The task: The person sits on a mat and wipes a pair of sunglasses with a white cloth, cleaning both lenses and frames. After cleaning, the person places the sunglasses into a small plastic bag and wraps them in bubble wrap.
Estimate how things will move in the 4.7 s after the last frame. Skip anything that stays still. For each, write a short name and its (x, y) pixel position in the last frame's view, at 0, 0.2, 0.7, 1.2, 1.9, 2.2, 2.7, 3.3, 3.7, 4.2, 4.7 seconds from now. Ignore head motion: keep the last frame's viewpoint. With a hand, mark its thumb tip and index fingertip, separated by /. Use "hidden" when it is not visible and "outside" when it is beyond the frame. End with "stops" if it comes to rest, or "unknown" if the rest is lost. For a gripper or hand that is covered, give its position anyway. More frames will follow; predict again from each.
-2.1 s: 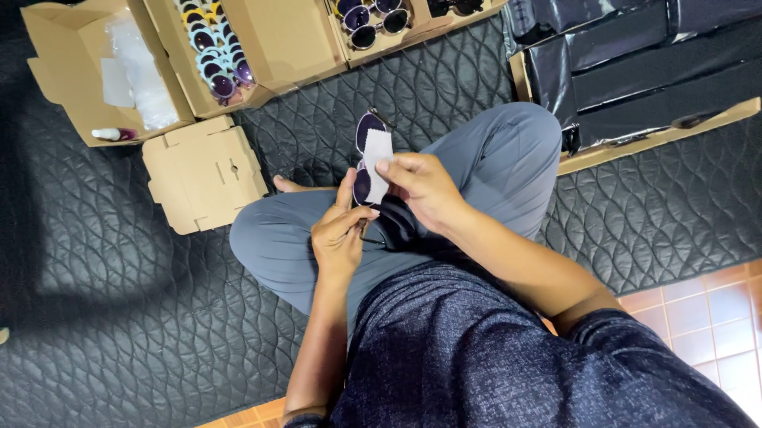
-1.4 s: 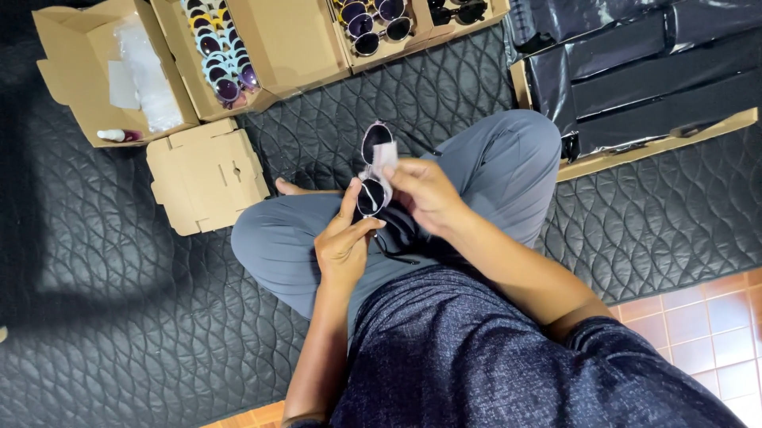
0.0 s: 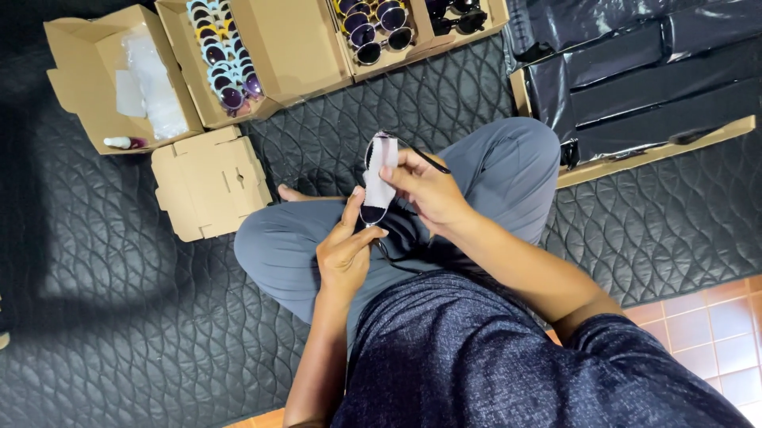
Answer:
white cleaning cloth: (381, 172) (389, 148) (385, 154) (378, 188) (390, 167) (388, 168) (395, 152) (401, 151) (394, 151) (388, 170) (383, 187)
left hand: (369, 222)/(385, 233) (370, 223)/(387, 234) (368, 224)/(383, 236) (366, 220)/(383, 230) (373, 227)/(390, 238) (374, 233)/(381, 239) (346, 216)/(355, 209) (381, 213)/(358, 181) (383, 220)/(367, 190) (376, 218)/(356, 187) (383, 218)/(359, 186)
right hand: (376, 171)/(379, 167) (384, 141)/(386, 139) (376, 150)/(379, 145) (373, 185)/(372, 179) (385, 159)/(383, 154) (383, 169)/(382, 172) (394, 149)/(392, 150) (395, 152)/(394, 151) (389, 152)/(395, 152) (380, 167)/(376, 167) (371, 184)/(375, 180)

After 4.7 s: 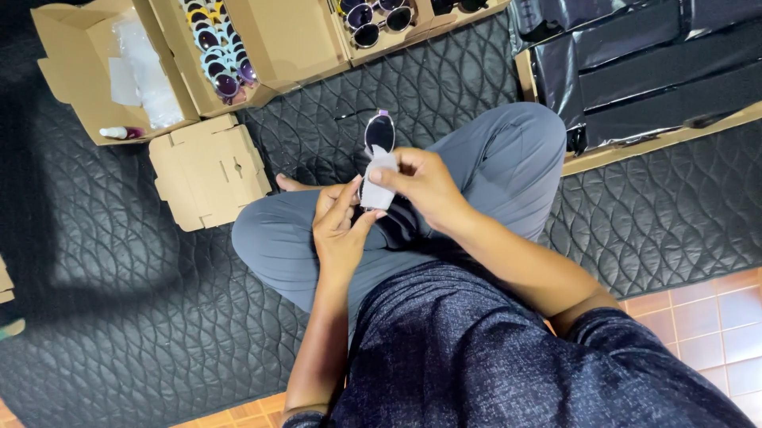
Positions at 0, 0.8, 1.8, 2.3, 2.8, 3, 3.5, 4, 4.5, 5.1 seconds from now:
silver-framed oval sunglasses: (375, 160) (373, 170) (366, 165) (366, 176) (349, 180) (342, 181) (355, 186) (319, 136) (301, 63) (287, 16)
white cleaning cloth: (380, 178) (387, 139) (370, 174) (373, 186) (412, 170) (418, 173) (349, 145) (371, 206) (367, 150) (359, 52)
left hand: (381, 210)/(355, 178) (378, 214)/(352, 183) (372, 214)/(346, 184) (374, 223)/(346, 194) (366, 225)/(327, 199) (368, 226)/(325, 200) (369, 230)/(330, 204) (354, 181)/(310, 157) (333, 110)/(306, 90) (221, 21)/outside
right hand: (367, 175)/(372, 171) (376, 133)/(381, 135) (360, 181)/(367, 171) (364, 194)/(370, 184) (404, 172)/(408, 155) (421, 180)/(418, 164) (379, 155)/(357, 157) (367, 204)/(359, 185) (354, 109)/(349, 107) outside

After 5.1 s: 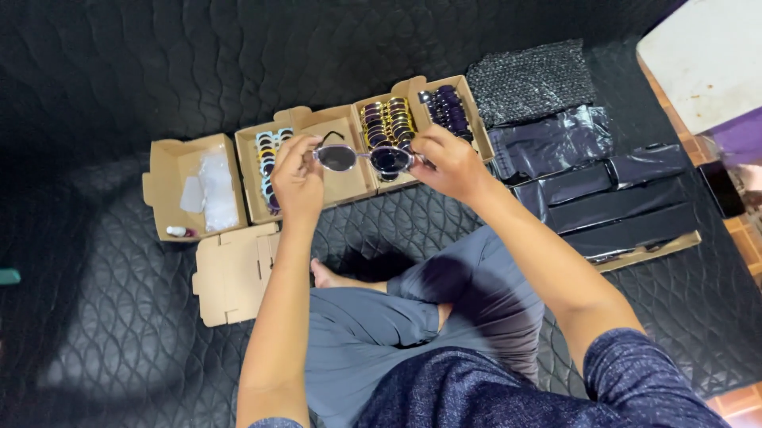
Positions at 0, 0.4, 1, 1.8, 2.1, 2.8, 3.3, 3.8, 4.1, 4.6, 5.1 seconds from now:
silver-framed oval sunglasses: (363, 157) (375, 114) (407, 100) (404, 100) (344, 108) (306, 146) (365, 167) (375, 168) (374, 175) (373, 179) (393, 202)
white cleaning cloth: (402, 174) (405, 120) (385, 131) (384, 129) (379, 140) (343, 201) (402, 172) (411, 166) (416, 162) hidden hidden
left hand: (318, 157)/(320, 138) (329, 132)/(329, 119) (370, 146)/(364, 131) (350, 140)/(330, 111) (291, 116)/(303, 96) (294, 136)/(308, 115) (323, 146)/(317, 125) (337, 157)/(329, 151) (342, 162)/(336, 149) (363, 179)/(356, 163) (395, 225)/(389, 216)
right hand: (409, 150)/(411, 150) (422, 98)/(417, 84) (411, 104)/(394, 96) (416, 93)/(404, 84) (411, 109)/(410, 88) (366, 173)/(378, 158) (412, 140)/(420, 129) (371, 180)/(385, 154) (388, 165)/(384, 162) (388, 177)/(390, 170) (377, 204)/(392, 193)

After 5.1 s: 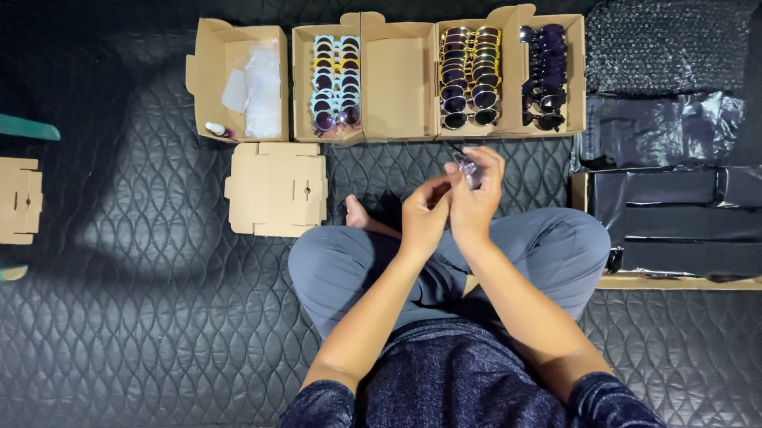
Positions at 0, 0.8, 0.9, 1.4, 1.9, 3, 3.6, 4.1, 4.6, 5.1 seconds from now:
silver-framed oval sunglasses: (466, 166) (482, 194) (483, 196) (473, 189) (476, 187) (471, 224) (492, 224) (480, 225) (486, 239) (489, 257)
small clear plastic bag: (264, 95) (264, 95) (264, 95) (264, 95) (260, 88) (383, 159) (402, 173) (402, 199) (413, 209) (430, 222)
left hand: (456, 190)/(453, 179) (245, 119)/(245, 112) (221, 103)/(225, 101) (260, 108)/(247, 110) (246, 103)/(244, 102) (406, 178)/(397, 176) (447, 198)/(423, 185) (444, 213)/(426, 185) (453, 225)/(434, 193) (471, 248)/(453, 211)
right hand: (447, 164)/(467, 155) (465, 197)/(481, 190) (467, 200)/(481, 195) (462, 195)/(474, 192) (471, 191)/(475, 190) (479, 226)/(486, 218) (503, 226)/(503, 228) (512, 244)/(527, 230) (515, 261)/(529, 262) (510, 280)/(525, 280)

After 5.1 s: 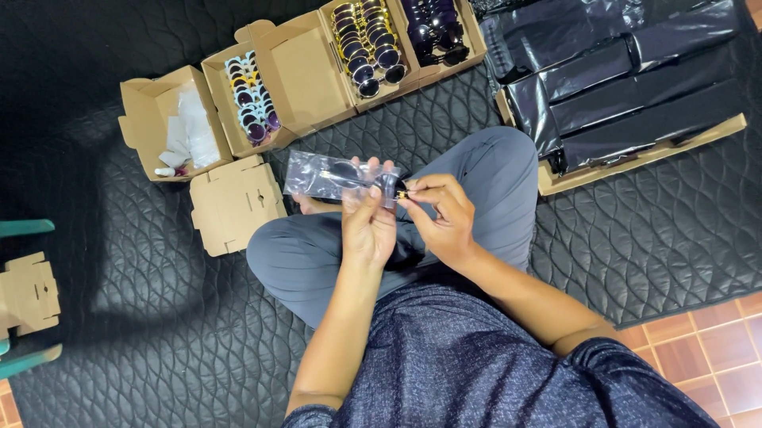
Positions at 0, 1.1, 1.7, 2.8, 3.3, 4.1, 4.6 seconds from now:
silver-framed oval sunglasses: (371, 183) (380, 203) (402, 198) (431, 237) (429, 240) (426, 246) (426, 248)
small clear plastic bag: (341, 180) (375, 203) (399, 197) (432, 234) (429, 237) (426, 242) (427, 245)
left hand: (377, 187)/(355, 161) (381, 205)/(376, 173) (372, 216)/(366, 194) (415, 206)/(411, 202) (413, 207)/(411, 204) (413, 210)/(410, 209) (415, 213)/(413, 208)
right hand: (401, 198)/(411, 193) (423, 190)/(428, 181) (439, 170)/(440, 167) (434, 197)/(432, 192) (428, 203)/(426, 200) (419, 207)/(418, 203) (418, 207)/(419, 208)

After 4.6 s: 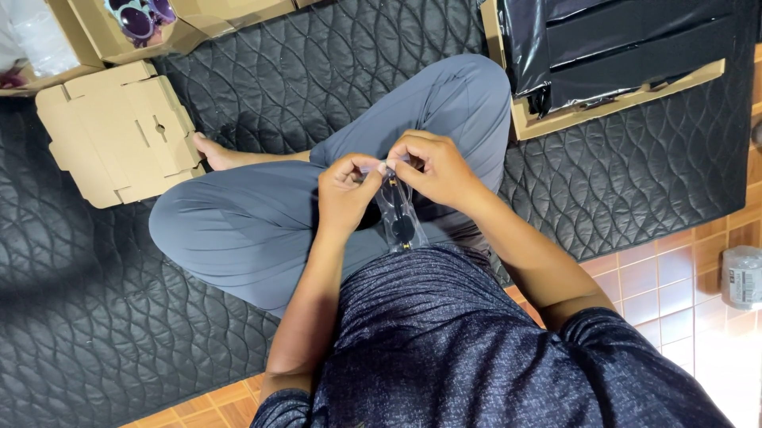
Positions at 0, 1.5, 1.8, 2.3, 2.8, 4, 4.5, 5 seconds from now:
silver-framed oval sunglasses: (398, 212) (399, 208) (399, 209) (399, 213) (401, 215) (396, 213) (380, 178) (371, 164)
small clear plastic bag: (398, 207) (398, 203) (399, 205) (398, 209) (402, 211) (393, 208) (375, 175) (366, 163)
left hand: (383, 165)/(380, 159) (383, 167)/(380, 161) (382, 168)/(381, 164) (377, 169)/(379, 164) (380, 169)/(382, 167) (359, 162)/(370, 168) (347, 156)/(343, 138) (332, 156)/(327, 141)
right hand: (391, 161)/(392, 164) (395, 160)/(394, 155) (387, 164)/(389, 164) (388, 165)/(394, 168) (396, 164)/(393, 160) (389, 164)/(385, 161) outside outside

